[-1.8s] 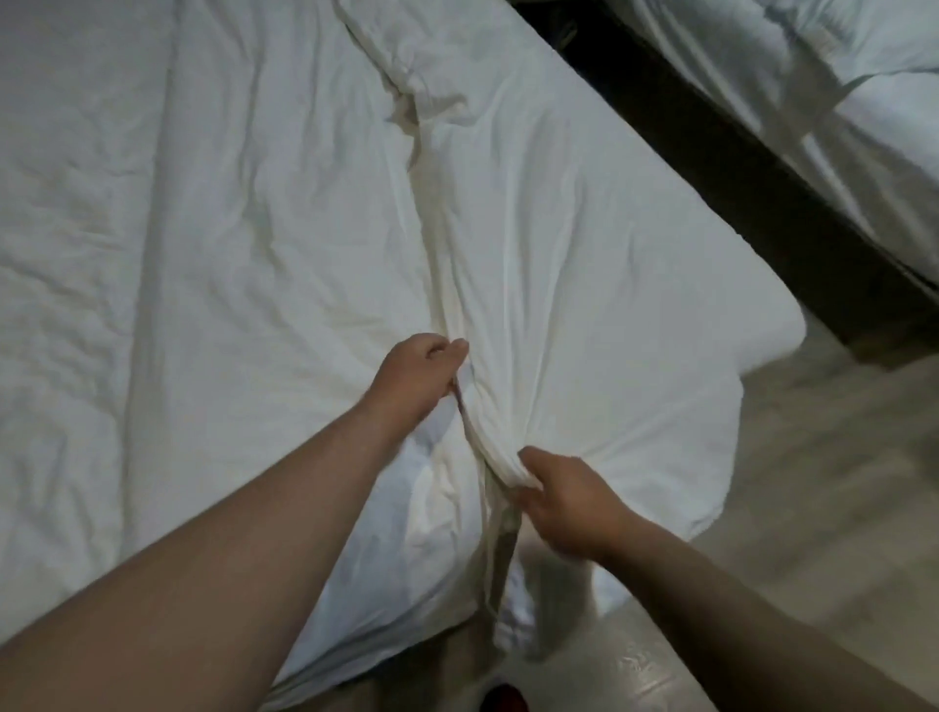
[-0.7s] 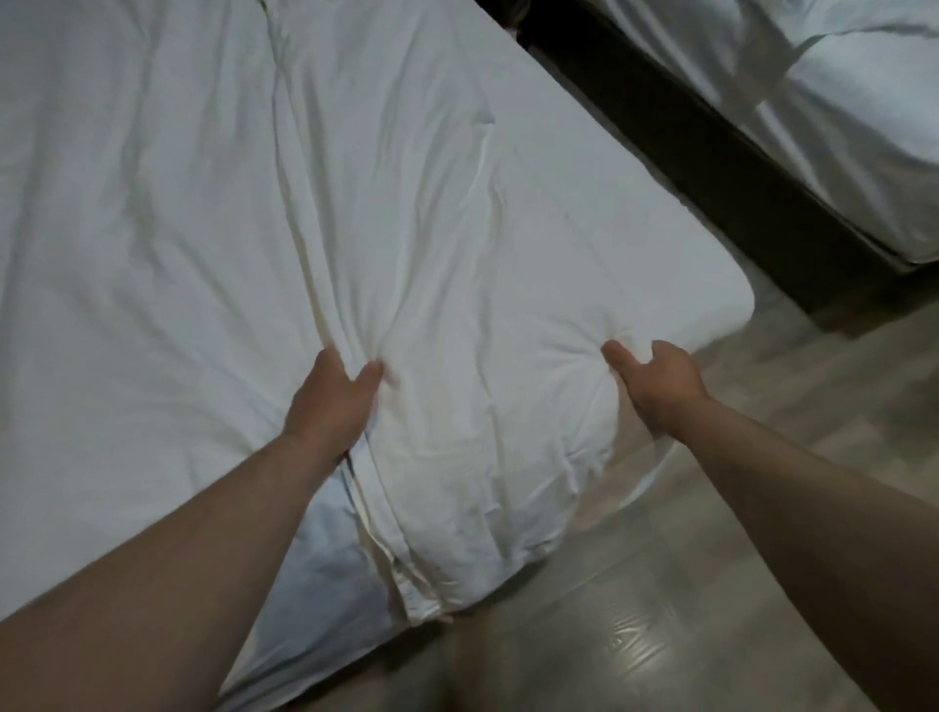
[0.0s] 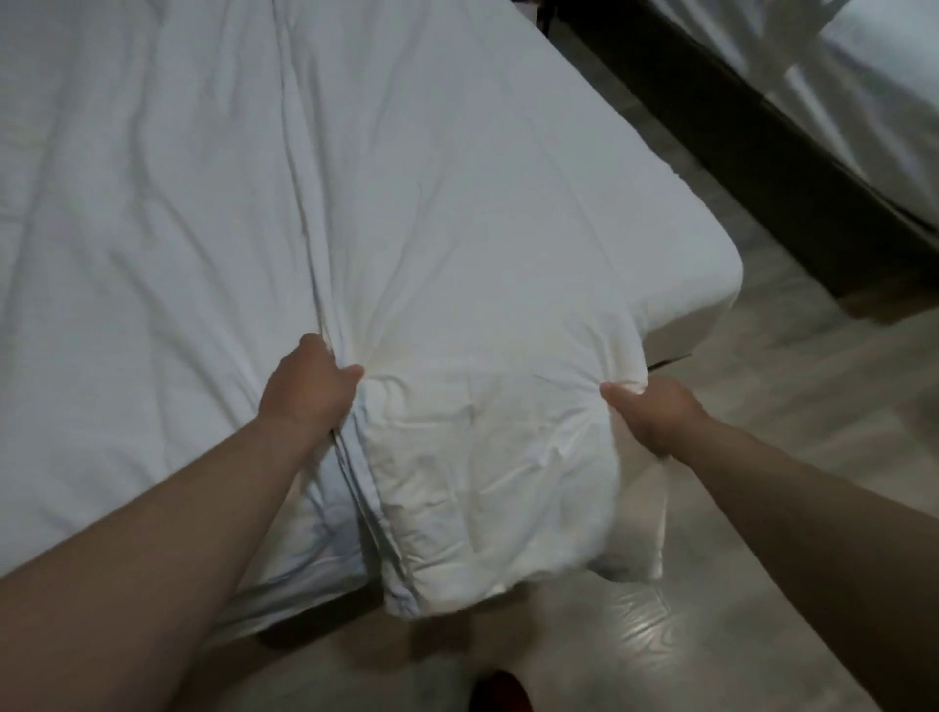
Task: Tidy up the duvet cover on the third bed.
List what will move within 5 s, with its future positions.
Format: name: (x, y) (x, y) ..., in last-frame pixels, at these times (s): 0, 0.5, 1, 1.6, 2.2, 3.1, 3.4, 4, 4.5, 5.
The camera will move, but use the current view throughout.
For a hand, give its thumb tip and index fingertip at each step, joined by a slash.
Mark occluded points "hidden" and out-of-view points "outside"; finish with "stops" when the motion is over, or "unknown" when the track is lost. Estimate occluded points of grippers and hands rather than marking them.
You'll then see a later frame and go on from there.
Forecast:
white duvet in its cover: (352, 264) (308, 252) (286, 172) (316, 194) (264, 238) (139, 281) (139, 282) (275, 274) (419, 272) (513, 199)
left hand: (359, 363)/(326, 365) (361, 363)/(347, 329) (379, 305)/(349, 266) (371, 319)/(346, 293) (117, 406)/(95, 387) (42, 673)/(58, 612) (29, 698)/(67, 618) (168, 288)/(169, 272) (412, 139)/(390, 107) (570, 219)/(567, 211)
right hand: (603, 386)/(634, 395) (454, 366)/(450, 314) (437, 286)/(449, 243) (427, 307)/(439, 266) (355, 316)/(390, 279) outside/(48, 520) (63, 488)/(78, 498) (97, 568)/(218, 439) (543, 371)/(535, 367) (637, 400)/(631, 384)

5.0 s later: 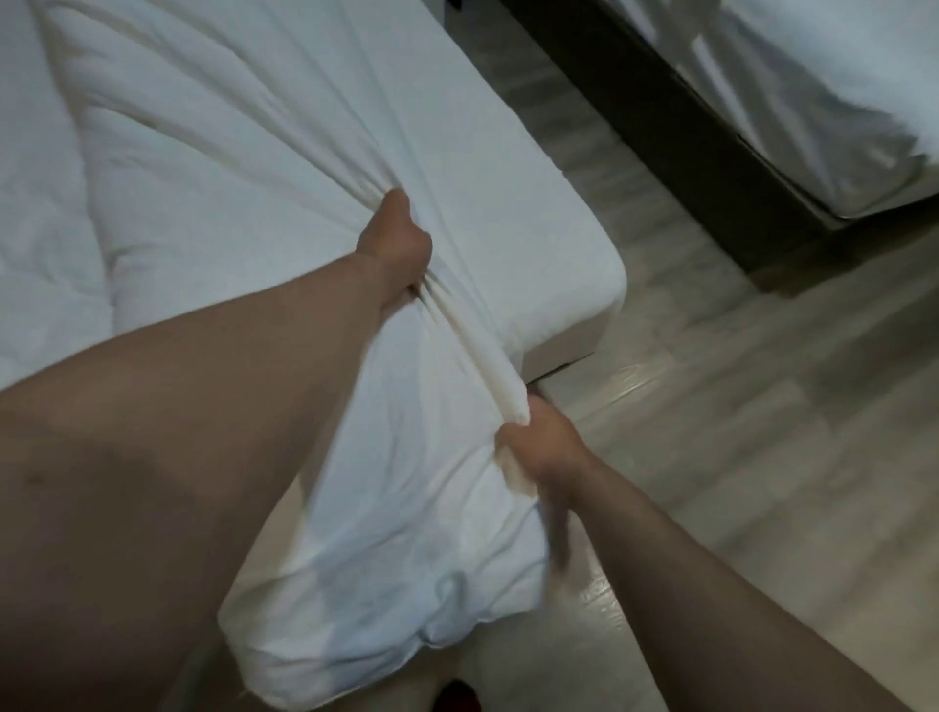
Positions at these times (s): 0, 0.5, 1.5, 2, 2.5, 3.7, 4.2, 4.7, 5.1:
white duvet in its cover: (345, 220) (343, 316) (307, 237) (299, 253) (290, 192) outside stops
left hand: (419, 238)/(417, 228) (365, 370)/(303, 299) (322, 344)/(268, 292) (329, 349)/(280, 292) (321, 299)/(273, 301) outside outside outside outside
right hand: (501, 437)/(497, 416) (482, 352)/(501, 352) (386, 263)/(407, 216) (389, 272)/(408, 227) (414, 250)/(401, 217) outside outside outside outside

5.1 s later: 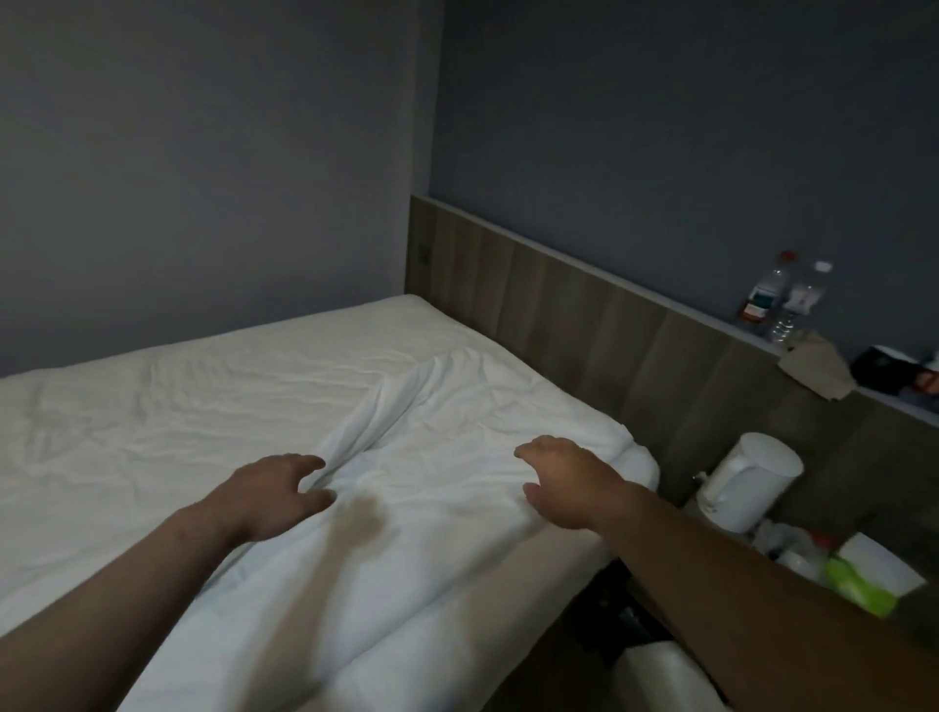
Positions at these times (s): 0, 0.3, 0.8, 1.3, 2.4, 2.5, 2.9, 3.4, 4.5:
white duvet in its cover: (403, 514) (403, 514) (403, 514) (403, 514) (407, 467) (415, 459) (447, 431) (463, 491) (503, 483)
left hand: (338, 488)/(322, 456) (393, 420)/(375, 399) (426, 397)/(399, 387) (405, 412)/(375, 406) (383, 460)/(360, 465) (387, 454)/(367, 457) (386, 418)/(375, 422) (439, 558)/(421, 541) (523, 526)/(474, 495)
right hand: (527, 481)/(519, 450) (543, 415)/(533, 394) (534, 376)/(522, 368) (483, 391)/(469, 384) (418, 420)/(411, 408) (434, 413)/(428, 403) (474, 383)/(474, 375) (547, 462)/(537, 457) (574, 452)/(574, 435)

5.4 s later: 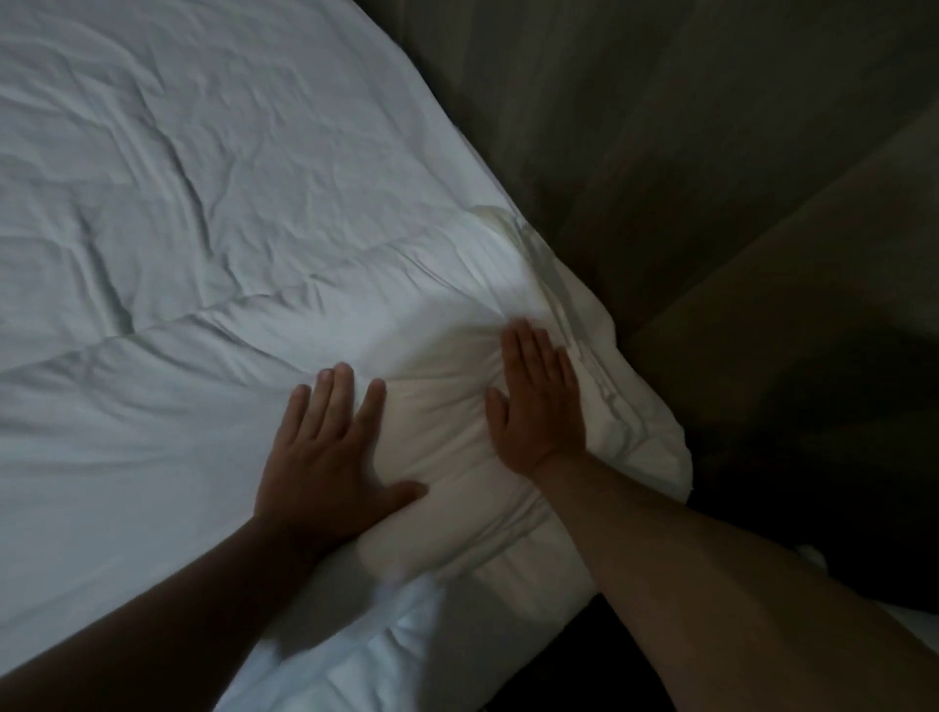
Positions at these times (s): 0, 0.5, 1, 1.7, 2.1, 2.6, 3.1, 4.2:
white duvet in its cover: (337, 426) (384, 421) (419, 413) (264, 465) (228, 473) outside outside outside
left hand: (421, 487)/(372, 389) (468, 283)/(456, 240) (518, 250)/(503, 227) (227, 520)/(148, 461) (220, 503)/(147, 433) outside outside unknown
right hand: (489, 390)/(508, 333) (483, 368)/(517, 325) (477, 374)/(515, 330) (476, 373)/(509, 325) (472, 378)/(511, 325) (14, 643)/(74, 536) outside outside

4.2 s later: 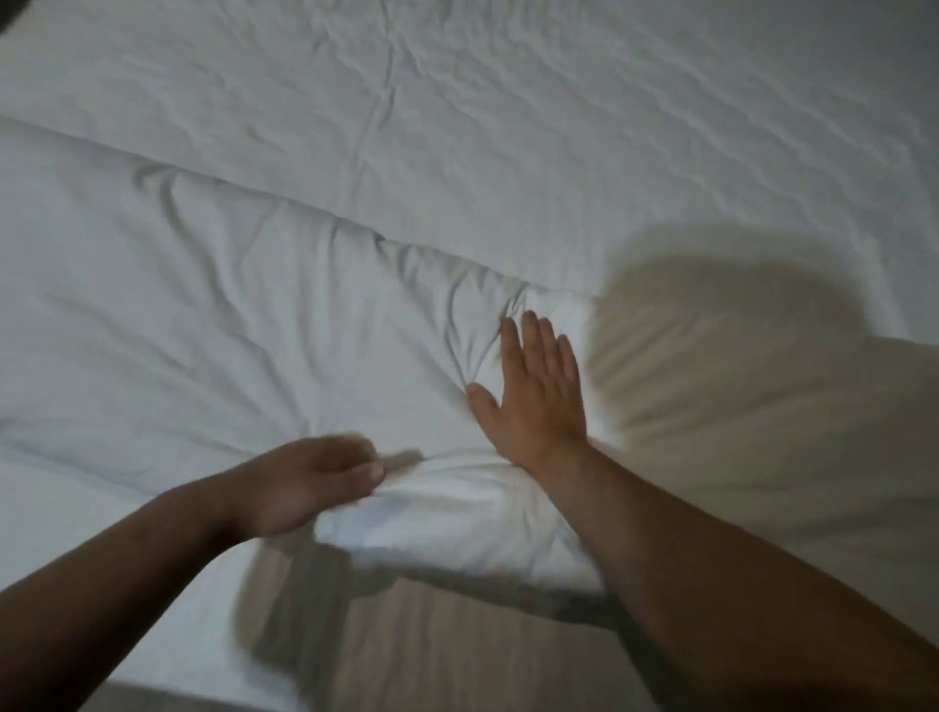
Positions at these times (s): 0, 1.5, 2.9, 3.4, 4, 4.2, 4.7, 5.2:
white duvet in its cover: (425, 396) (362, 394) (132, 310) (147, 293) (116, 305) (96, 293) (63, 289) outside
left hand: (389, 467)/(359, 490) (345, 337)/(340, 273) (53, 253)/(26, 197) (75, 257)/(51, 200) (74, 247)/(57, 196) (76, 249)/(62, 194) (40, 257)/(74, 213) outside
right hand: (473, 386)/(511, 325) (415, 388)/(478, 357) (221, 297)/(273, 258) (235, 293)/(285, 255) (68, 331)/(149, 341) (63, 340)/(128, 352) (24, 338)/(91, 387) outside

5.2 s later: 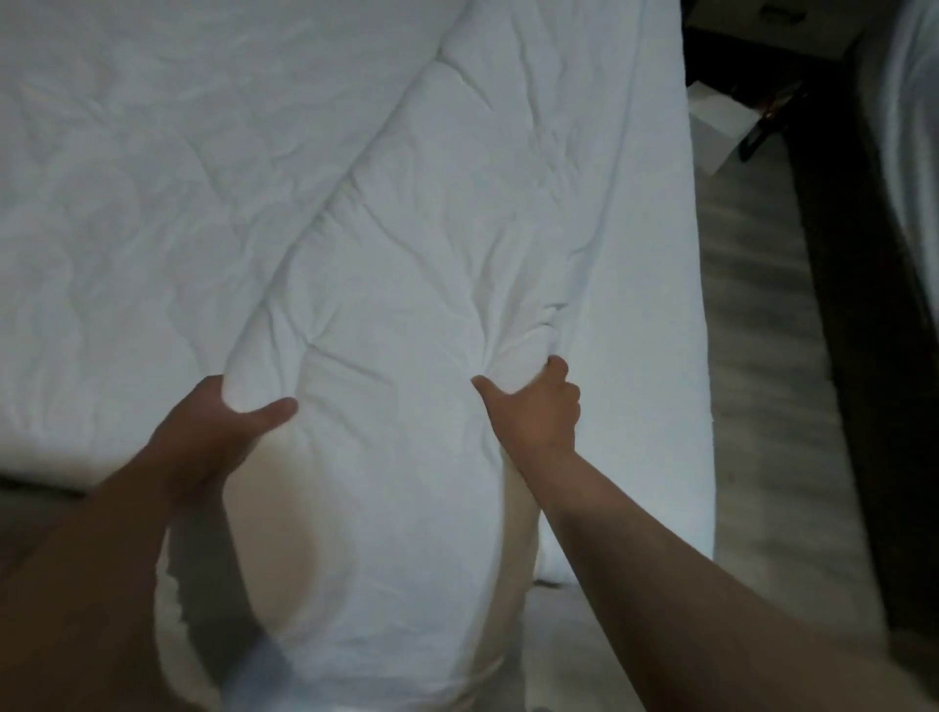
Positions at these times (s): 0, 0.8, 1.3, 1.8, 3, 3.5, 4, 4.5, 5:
white duvet in its cover: (403, 345) (466, 386) (438, 487) (425, 594) hidden hidden hidden outside outside
left hand: (305, 401)/(271, 399) (329, 584)/(303, 563) (306, 669)/(307, 642) outside unknown
right hand: (482, 377)/(550, 367) (517, 618)/(522, 585) (491, 694)/(497, 661) outside unknown

